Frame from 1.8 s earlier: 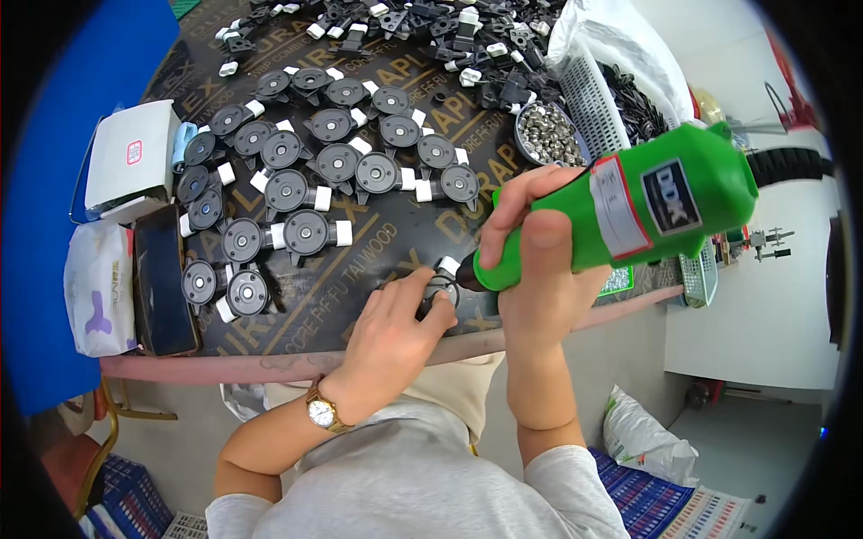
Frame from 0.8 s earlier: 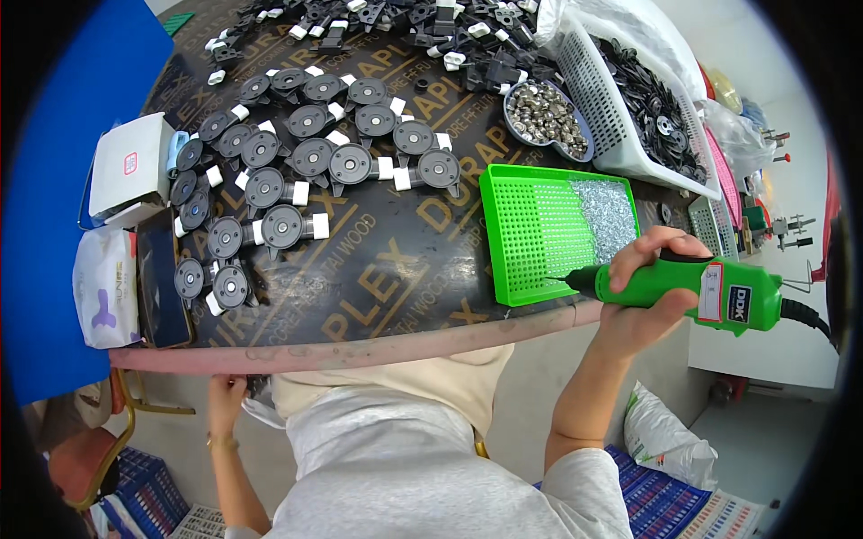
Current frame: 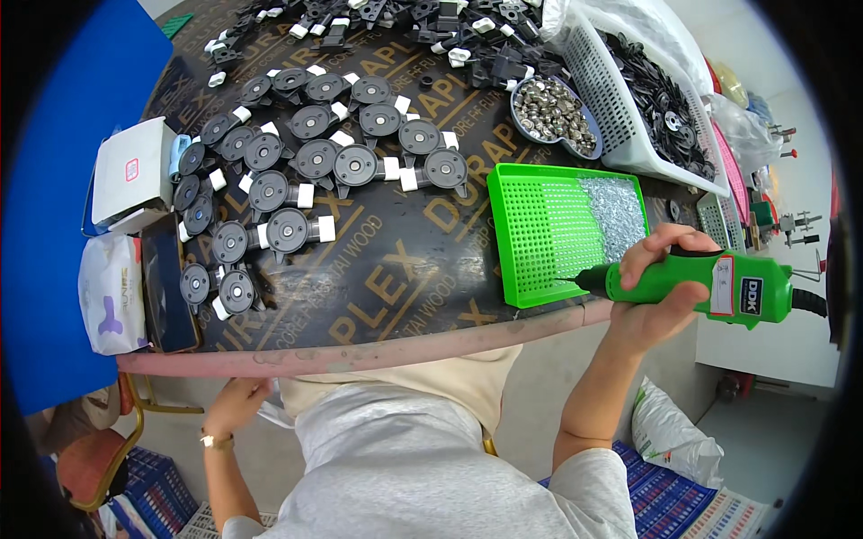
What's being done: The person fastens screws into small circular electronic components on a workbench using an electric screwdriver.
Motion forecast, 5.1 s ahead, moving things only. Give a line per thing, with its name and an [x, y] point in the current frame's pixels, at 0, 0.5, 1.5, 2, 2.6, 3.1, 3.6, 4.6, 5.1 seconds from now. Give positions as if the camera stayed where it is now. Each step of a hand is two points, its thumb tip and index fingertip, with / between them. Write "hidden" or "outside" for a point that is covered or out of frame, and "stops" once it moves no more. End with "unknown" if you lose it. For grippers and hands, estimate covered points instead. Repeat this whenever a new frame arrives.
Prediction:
green electric screwdriver: [690, 286] [686, 283] [649, 225] [607, 209] [579, 171] [647, 259] [699, 280] [697, 285] [608, 208]
round black component with white tab: [445, 168] [441, 169] [452, 252] [454, 252] [465, 251] [475, 279] [446, 258] [439, 245] [446, 246]
left hand: [269, 391]/[271, 380] [420, 237]/[436, 181] [418, 287]/[452, 257] [423, 290]/[452, 258] [440, 290]/[456, 261] [443, 317]/[473, 282] [436, 312]/[446, 265] [435, 299]/[445, 249] [440, 295]/[447, 244]
right hand: [709, 299]/[683, 230] [688, 301]/[679, 225] [708, 292]/[624, 162] [618, 220]/[556, 139] [519, 134]/[542, 115] [663, 278]/[629, 188] [715, 282]/[700, 224] [749, 307]/[728, 229] [664, 225]/[607, 140]

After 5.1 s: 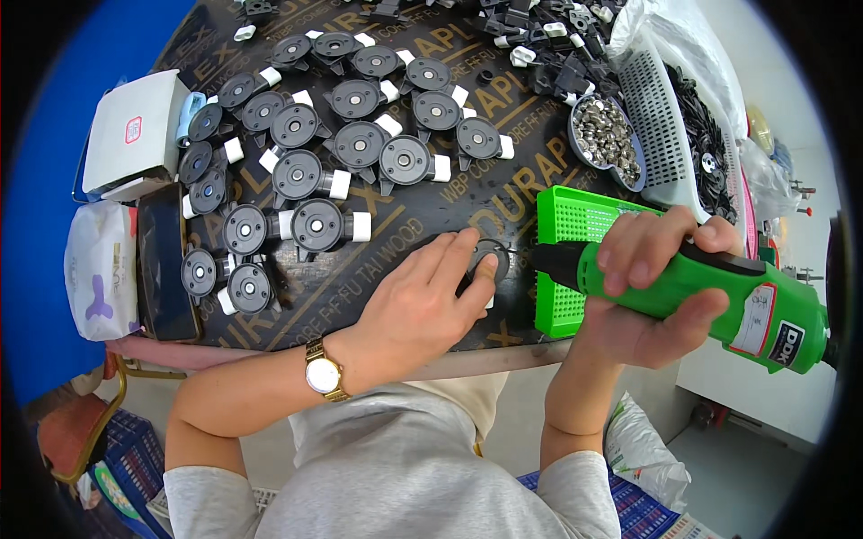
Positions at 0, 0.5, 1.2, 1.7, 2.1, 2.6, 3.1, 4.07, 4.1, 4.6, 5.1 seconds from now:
green electric screwdriver: [690, 294] [676, 245] [722, 341] [714, 352] [718, 359] [687, 334] [666, 311] [716, 350] [716, 349] [713, 348] [723, 365]
round black component with white tab: [488, 261] [493, 259] [479, 262] [478, 262] [478, 265] [480, 268] [481, 266] [331, 430] [309, 420] hidden hidden
left hand: [473, 310]/[493, 262] [473, 307]/[495, 261] [471, 298]/[477, 265] [465, 292]/[480, 262] [471, 294]/[471, 273] [478, 302]/[472, 276] [480, 299]/[479, 273] [354, 428]/[365, 407] [326, 425]/[335, 409] [264, 345]/[260, 333] [338, 399]/[336, 374]
right hand: [730, 323]/[708, 230] [609, 191]/[629, 170] [736, 335]/[737, 284] [723, 352]/[724, 304] [742, 373]/[737, 310] [713, 428]/[723, 262] [612, 275]/[654, 202] [726, 345]/[723, 298] [724, 344]/[722, 297] [717, 343]/[716, 298] [743, 369]/[742, 314]

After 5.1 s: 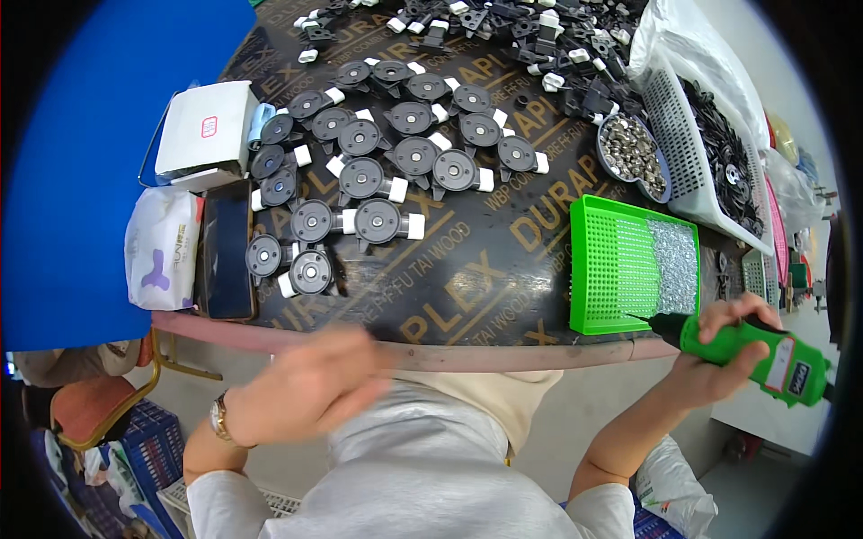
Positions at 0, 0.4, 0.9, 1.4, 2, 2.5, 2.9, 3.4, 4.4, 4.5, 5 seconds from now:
green electric screwdriver: [744, 350] [736, 338] [690, 291] [653, 267] [737, 343] [735, 335] [733, 320] [691, 274] [680, 329] stops
round black component with white tab: [378, 220] [456, 259] [502, 272] [502, 271] [491, 269] [496, 280] [496, 278] [507, 271] stops
left hand: [378, 381]/[379, 357] [436, 289]/[450, 259] [489, 301]/[501, 270] [495, 299]/[498, 276] [488, 301]/[494, 273] [469, 313]/[497, 290] [495, 322]/[502, 282] [493, 315]/[509, 279] [499, 300]/[503, 278] [499, 299]/[504, 283] [500, 304]/[498, 290]
right hand: [763, 350]/[759, 299] [781, 377]/[781, 277] [727, 326]/[696, 212] [555, 249]/[593, 206] [763, 359]/[752, 264] [740, 326]/[740, 288] [726, 316]/[731, 268] [738, 316]/[704, 209] [737, 418]/[728, 285] [733, 423]/[723, 290] [746, 417]/[731, 286]

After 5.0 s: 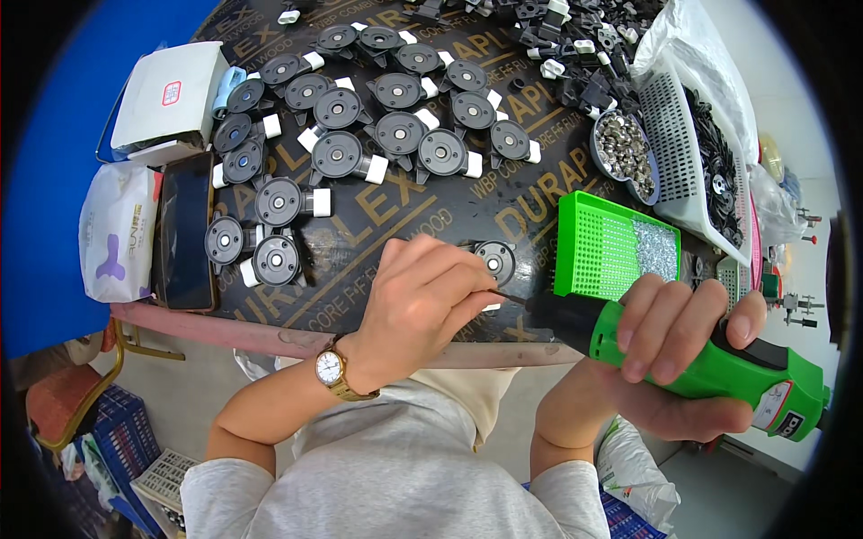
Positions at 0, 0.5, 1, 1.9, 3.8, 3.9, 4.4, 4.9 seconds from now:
green electric screwdriver: [690, 361] [697, 325] [685, 277] [736, 352] [682, 309] [677, 289] [690, 338] [695, 358]
left hand: [487, 302]/[488, 288] [494, 300]/[502, 244] [492, 299]/[501, 243] [478, 304]/[500, 249] [501, 296]/[510, 241] [501, 295]/[510, 240] [499, 292]/[510, 267] [497, 292]/[500, 281]
right hand: [737, 450]/[743, 331] [740, 409]/[743, 272] [697, 301]/[682, 202] [750, 348]/[750, 306] [710, 366]/[684, 217] [710, 331]/[679, 202] [743, 427]/[744, 275] [744, 448]/[754, 308]

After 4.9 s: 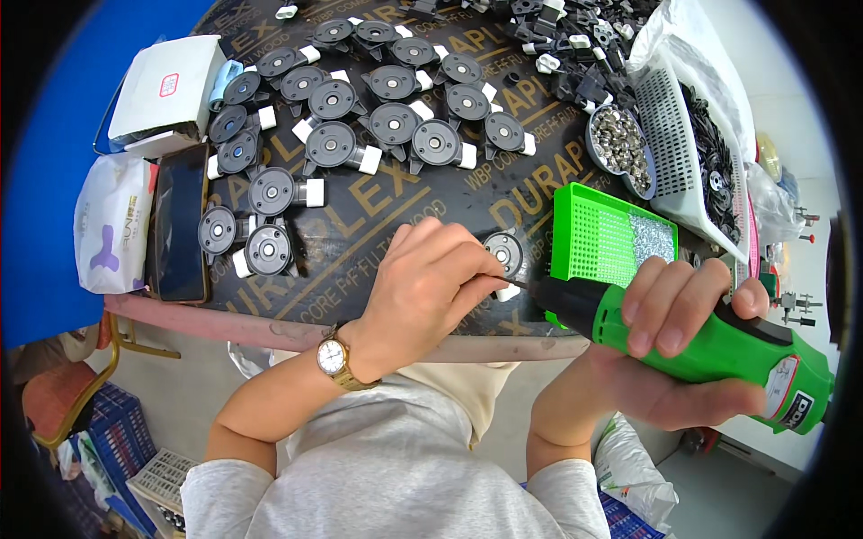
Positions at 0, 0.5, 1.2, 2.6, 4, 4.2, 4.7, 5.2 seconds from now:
green electric screwdriver: [694, 342] [680, 302] [673, 264] [716, 328] [717, 317] [723, 319] [753, 295] [726, 317]
round black component with white tab: [268, 249] [268, 249] [268, 249] [268, 249] [389, 283] [466, 255] [492, 230] [490, 228]
left hand: [489, 284]/[493, 271] [500, 289]/[505, 231] [502, 286]/[501, 233] [249, 314]/[254, 321] [357, 329]/[385, 290] [406, 301]/[461, 263] [427, 267]/[490, 233] [419, 266]/[490, 229]
right hand: [749, 435]/[753, 287] [735, 392]/[719, 235] [593, 206]/[613, 181] [726, 334]/[718, 280] [715, 316]/[722, 269] [694, 305]/[720, 267] [714, 258]/[741, 218] [697, 286]/[718, 264]

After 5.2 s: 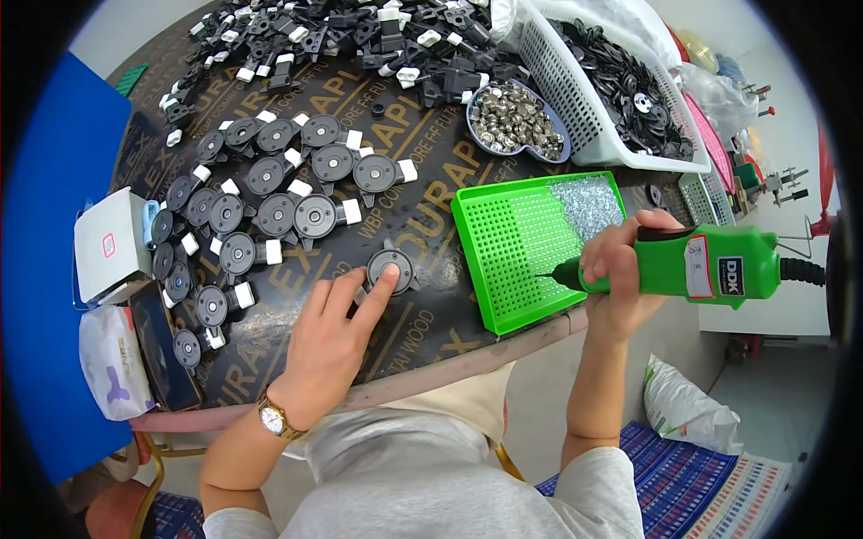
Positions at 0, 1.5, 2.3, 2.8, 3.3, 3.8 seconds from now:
green electric screwdriver: [674, 264] [680, 270] [522, 194] [502, 155] [583, 237] [666, 254]
left hand: [352, 322]/[392, 271] [355, 320]/[396, 271] [377, 319]/[400, 274] [382, 315]/[403, 272] [384, 320]/[399, 273] [384, 328]/[404, 272]
right hand: [622, 246]/[644, 207] [631, 252]/[657, 207] [409, 227]/[446, 123] [387, 173]/[417, 142] [545, 225]/[582, 113] [644, 251]/[650, 198]

